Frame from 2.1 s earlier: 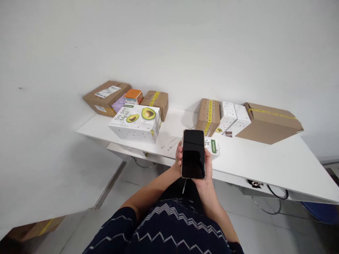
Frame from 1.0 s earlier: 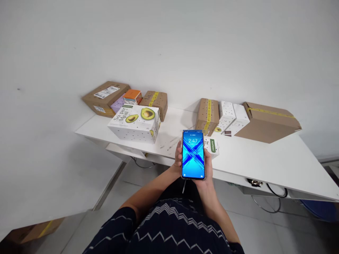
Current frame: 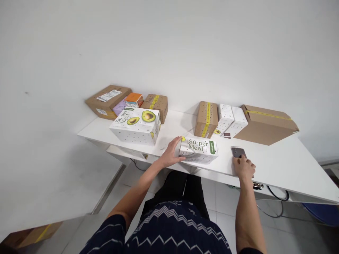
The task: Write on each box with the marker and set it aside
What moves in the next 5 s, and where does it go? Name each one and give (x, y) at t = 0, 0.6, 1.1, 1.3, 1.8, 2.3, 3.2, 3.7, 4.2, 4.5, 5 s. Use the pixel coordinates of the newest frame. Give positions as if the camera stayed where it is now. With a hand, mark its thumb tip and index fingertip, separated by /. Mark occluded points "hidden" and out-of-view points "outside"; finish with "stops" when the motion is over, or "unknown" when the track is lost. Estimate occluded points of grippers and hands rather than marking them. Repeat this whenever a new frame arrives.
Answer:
small white Super Meal box: (199, 150) (177, 137) (196, 112) stops
large white avocado-print box: (136, 126) (136, 126) (136, 126) (136, 126) (139, 128) (173, 138) (180, 134) (180, 135) (187, 144) (196, 146) (198, 144)
black marker pen: hidden (209, 148) (209, 148) (210, 148) (214, 152) (211, 159) (208, 152) (224, 150) (228, 159) (230, 165) (229, 166)
left hand: (185, 158)/(181, 137) (173, 146)/(165, 134) (195, 128)/(192, 112) (183, 126)/(183, 115) (125, 125)/(123, 126) (156, 136)/(156, 134) (164, 135)/(162, 133) (164, 136)/(162, 133) (168, 160)/(166, 147) (167, 145)/(170, 143) (177, 151)/(175, 138)
right hand: (235, 157)/(241, 155) (208, 155)/(207, 150) (209, 155)/(207, 152) (209, 155)/(208, 151) (217, 156)/(217, 152) (219, 158)/(217, 152) (212, 159)/(206, 155) (220, 152)/(218, 153) unknown

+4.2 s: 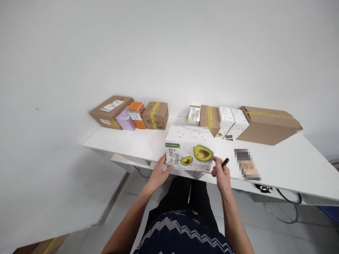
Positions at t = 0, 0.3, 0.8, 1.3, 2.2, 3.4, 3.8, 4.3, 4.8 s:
large white avocado-print box: (190, 149) (198, 151) (200, 148) (200, 151) (206, 149) (203, 146) (202, 145) (202, 145) (204, 146)
black marker pen: (232, 162) (235, 169) (233, 170) (236, 177) (231, 176) (222, 139) (218, 139) (220, 139) (237, 150)
left hand: (171, 166)/(168, 154) (169, 152)/(173, 148) (180, 157)/(176, 143) (173, 154)/(176, 152) (181, 165)/(181, 156) (206, 153)/(209, 154) stops

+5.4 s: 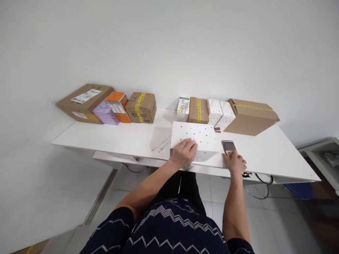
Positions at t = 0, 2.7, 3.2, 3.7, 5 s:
smartphone: (232, 153) (189, 152) (238, 155) (228, 154) (228, 155)
large white avocado-print box: (194, 142) (194, 142) (193, 140) (163, 138) (164, 106)
right hand: (225, 153)/(234, 151) (201, 144)/(181, 142) (248, 156)/(232, 142) (225, 152)/(230, 149) (201, 151)/(202, 153)

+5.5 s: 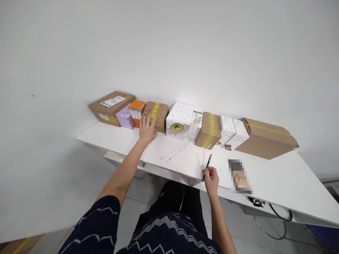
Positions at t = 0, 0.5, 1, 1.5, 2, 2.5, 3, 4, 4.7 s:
black marker pen: (207, 167) (206, 168) (201, 167) (208, 161) (225, 170) (225, 171) (209, 164) (230, 174) (227, 180)
small brown box with yellow tape and handwriting: (155, 116) (151, 133) (160, 142) (181, 149) (198, 161) (199, 164) (199, 160) (203, 166) (204, 165)
left hand: (154, 132)/(155, 119) (157, 137)/(147, 128) (157, 158)/(155, 154) (168, 158)/(164, 147) (178, 161)/(179, 152) (186, 160)/(185, 148) (200, 166)/(199, 157) (189, 167)/(187, 154) (188, 168)/(191, 156)
right hand: (206, 168)/(207, 170) (206, 169)/(207, 171) (200, 168)/(201, 166) (202, 163)/(200, 161) (217, 170)/(215, 163) (215, 169)/(217, 162) (209, 170)/(205, 162) (223, 175)/(220, 171) (219, 178)/(219, 173)

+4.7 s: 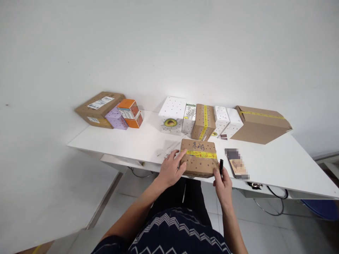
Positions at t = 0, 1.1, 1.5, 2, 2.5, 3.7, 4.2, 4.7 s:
black marker pen: (221, 169) (216, 162) (261, 163) (210, 139) (208, 138) (206, 140) (225, 140) hidden
left hand: (184, 162)/(186, 150) (206, 168)/(200, 154) (205, 163)/(200, 151) (205, 159)/(200, 149) (201, 158)/(198, 148) stops
right hand: (215, 168)/(215, 163) (213, 162)/(211, 156) (244, 156)/(239, 150) (200, 136)/(196, 137) (195, 139)/(195, 140) (195, 139)/(195, 142) (214, 133)/(212, 131) (216, 156)/(213, 148)

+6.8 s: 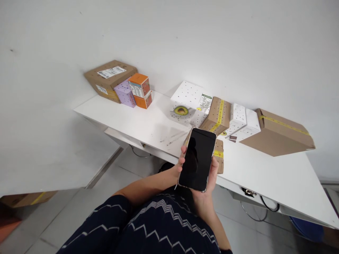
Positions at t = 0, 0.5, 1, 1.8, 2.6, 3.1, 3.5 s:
smartphone: (197, 159) (198, 159) (218, 164) (235, 168) (237, 172) stops
small brown box with yellow tape and handwriting: (209, 153) (209, 153) (209, 153) (195, 149) (195, 133) (199, 83) (195, 81)
right hand: (211, 155)/(189, 147) (212, 155)/(191, 146) (233, 161)/(214, 145) (229, 165)/(235, 162) (201, 156)/(213, 139) (200, 103)/(210, 93) (194, 132)/(198, 125)

